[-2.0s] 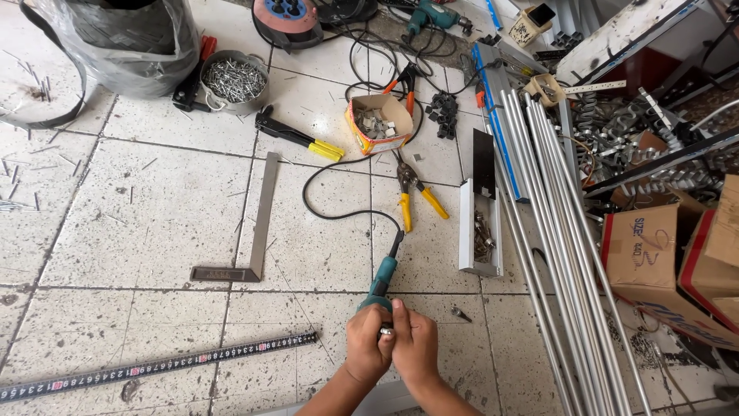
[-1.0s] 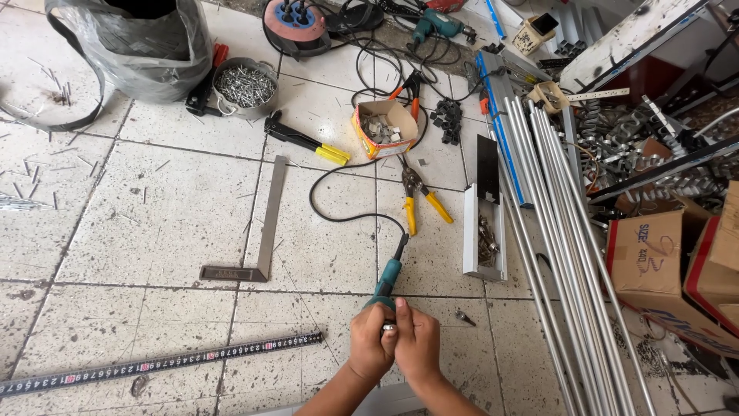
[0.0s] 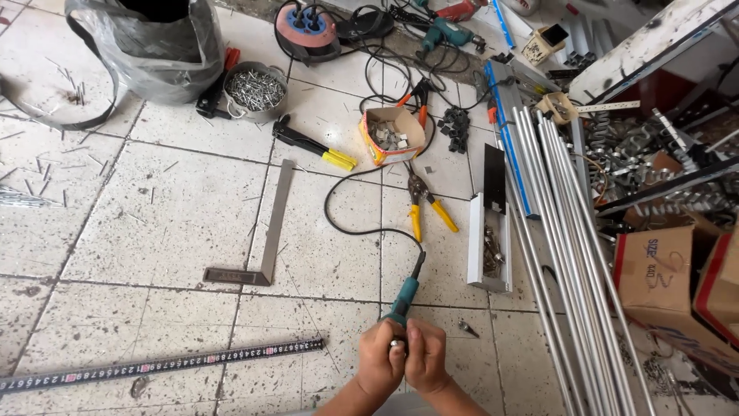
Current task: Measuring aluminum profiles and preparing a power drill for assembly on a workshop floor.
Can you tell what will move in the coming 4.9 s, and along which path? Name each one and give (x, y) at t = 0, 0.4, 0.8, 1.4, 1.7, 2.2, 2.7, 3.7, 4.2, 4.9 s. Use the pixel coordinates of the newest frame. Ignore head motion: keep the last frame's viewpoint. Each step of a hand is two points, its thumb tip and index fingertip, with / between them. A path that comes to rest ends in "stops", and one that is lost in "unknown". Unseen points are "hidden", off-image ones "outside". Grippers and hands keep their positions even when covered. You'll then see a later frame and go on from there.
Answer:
teal corded power drill: (397, 314) (404, 327) (408, 335) (426, 338) (431, 342) (430, 346) (430, 349) (427, 345) (427, 351) (428, 353)
black T-shaped chuck key: hidden (427, 366) (435, 370) (438, 367) (444, 368) (445, 361) (455, 365) (446, 372) (450, 371) (448, 365)
thin silver drill bit: (395, 343) (411, 356) (416, 358) (424, 363) (432, 372) (434, 375) (435, 376) (437, 377) (444, 381) (447, 384)
left hand: (399, 343)/(402, 340) (426, 355)/(416, 350) (428, 350)/(424, 357) (443, 360)/(434, 365) (450, 364)/(441, 371) (451, 368)/(442, 371) (451, 372)/(444, 374) (449, 374)/(445, 374) (451, 382)/(456, 368) (457, 385)/(465, 366)
right hand: (413, 328)/(412, 349) (431, 356)/(427, 366) (457, 343)/(455, 391) (440, 356)/(438, 387) (437, 359)/(443, 368) (438, 364)/(443, 362) (442, 374)/(446, 367) (443, 381)/(442, 379) (448, 374)/(443, 366) (448, 370)/(440, 361)

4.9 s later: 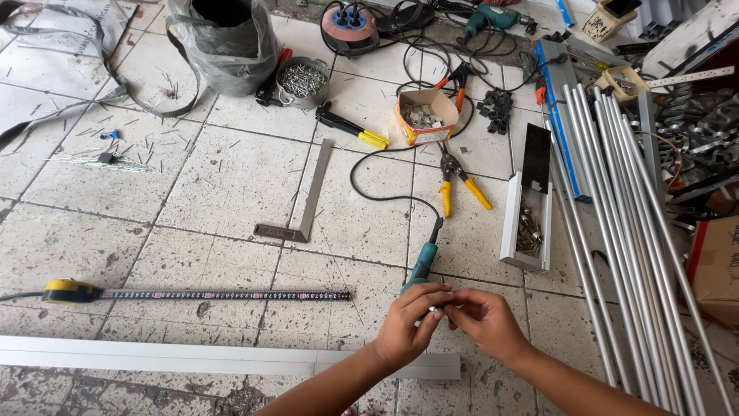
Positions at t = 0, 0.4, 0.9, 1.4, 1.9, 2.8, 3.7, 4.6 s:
black T-shaped chuck key: (448, 307) (458, 294) (456, 318) hidden hidden hidden hidden hidden
thin silver drill bit: (433, 310) (428, 304) (421, 299) (436, 319) (415, 309) (417, 328) (416, 325) (420, 323)
left hand: (441, 310)/(452, 296) (435, 308)/(453, 300) (427, 306)/(447, 297) (442, 325)/(463, 322) (422, 313)/(440, 310) (425, 331)/(430, 310) (425, 330)/(430, 312) (430, 325)/(432, 315)
right hand: (447, 311)/(441, 304) (458, 300)/(459, 291) (455, 323)/(456, 314) (412, 307)/(410, 296) (411, 317)/(417, 295) (416, 312)/(421, 294) (423, 319)/(423, 277) (414, 323)/(424, 279)

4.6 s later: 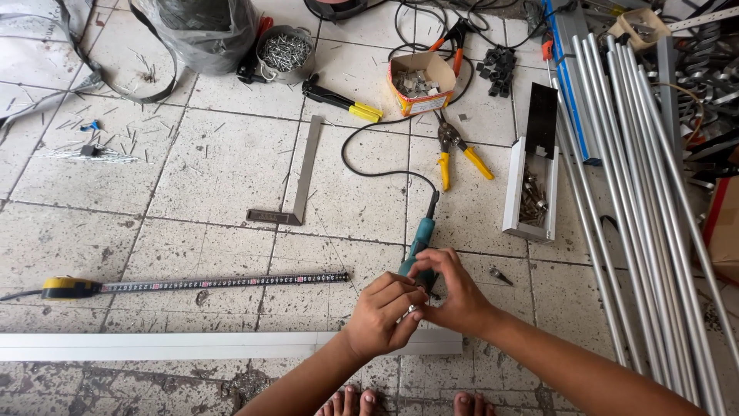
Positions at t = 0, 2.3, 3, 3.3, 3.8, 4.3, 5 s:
teal corded power drill: (418, 270) (374, 257) stops
yellow tape measure: (69, 288) (18, 304) (370, 249) (515, 230) (600, 95) (584, 15) outside
thin silver drill bit: (411, 309) (367, 196) (347, 210) (382, 163) (415, 117) (411, 122) (411, 127)
left hand: (421, 311)/(425, 299) (5, 298)/(8, 296) (353, 208)/(377, 219) (404, 221)/(411, 232) (416, 128)/(398, 124) (420, 123)/(404, 131) (419, 128)/(409, 142)
right hand: (409, 305)/(418, 260) (356, 195)/(357, 189) (375, 213)/(385, 212) (507, 207)/(516, 208) (588, 88)/(615, 75) outside/(595, 0) outside

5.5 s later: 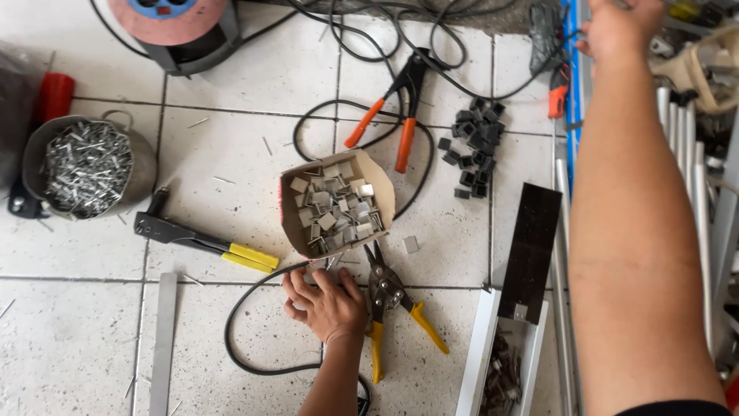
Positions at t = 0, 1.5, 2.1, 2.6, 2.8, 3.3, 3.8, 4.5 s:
thin silver drill bit: (333, 262) outside outside outside outside outside outside outside
left hand: (343, 272)/(324, 279) outside outside outside outside outside outside outside

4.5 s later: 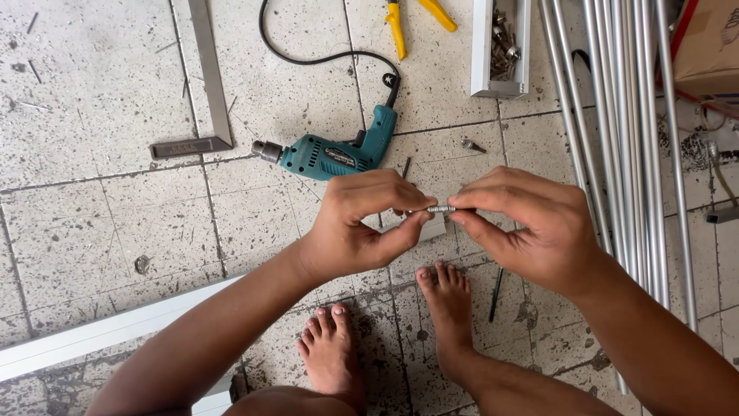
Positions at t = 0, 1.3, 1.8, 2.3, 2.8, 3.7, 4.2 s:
teal corded power drill: (335, 157) (335, 157) (335, 157) (335, 157) (332, 159) (433, 263) (418, 285)
narrow aluminum profile: (179, 309) (248, 281) (234, 265) (178, 293) stops
thin silver drill bit: (439, 209) hidden hidden (421, 91) stops
stubby countersink bit: (472, 146) hidden (464, 155) (308, 245) (200, 251) (215, 289) (211, 277)
left hand: (432, 209)/(436, 211) (315, 274)/(306, 243) (335, 259)/(318, 214) (328, 245)/(327, 212) (201, 247)/(218, 241) (165, 358)/(228, 331) (158, 345)/(221, 316)

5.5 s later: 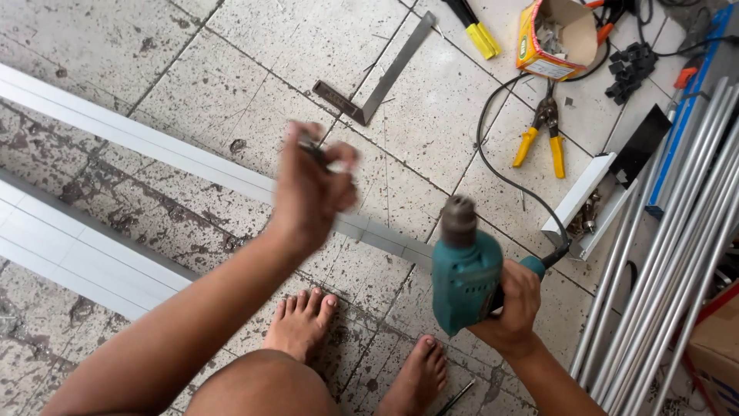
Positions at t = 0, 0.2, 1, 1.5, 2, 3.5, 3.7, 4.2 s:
teal corded power drill: (468, 277) (479, 274) (478, 297) (469, 295) (429, 265) (420, 276) (423, 282) (416, 276)
stubby countersink bit: (312, 150) (362, 163) (418, 178) (420, 193) (393, 143) (385, 149) (392, 154) (383, 152)
left hand: (311, 126)/(342, 138) (347, 134)/(368, 153) (439, 195)/(442, 199) (420, 205)/(437, 219) (389, 129)/(419, 145) (373, 138)/(410, 167) (376, 143)/(415, 172) (371, 142)/(410, 185)
right hand: (454, 300)/(498, 267) (463, 300)/(510, 266) (477, 315)/(508, 282) (470, 315)/(500, 283) (437, 293)/(467, 256) (415, 328)/(453, 267) (417, 330)/(450, 272) (413, 319)/(447, 261)

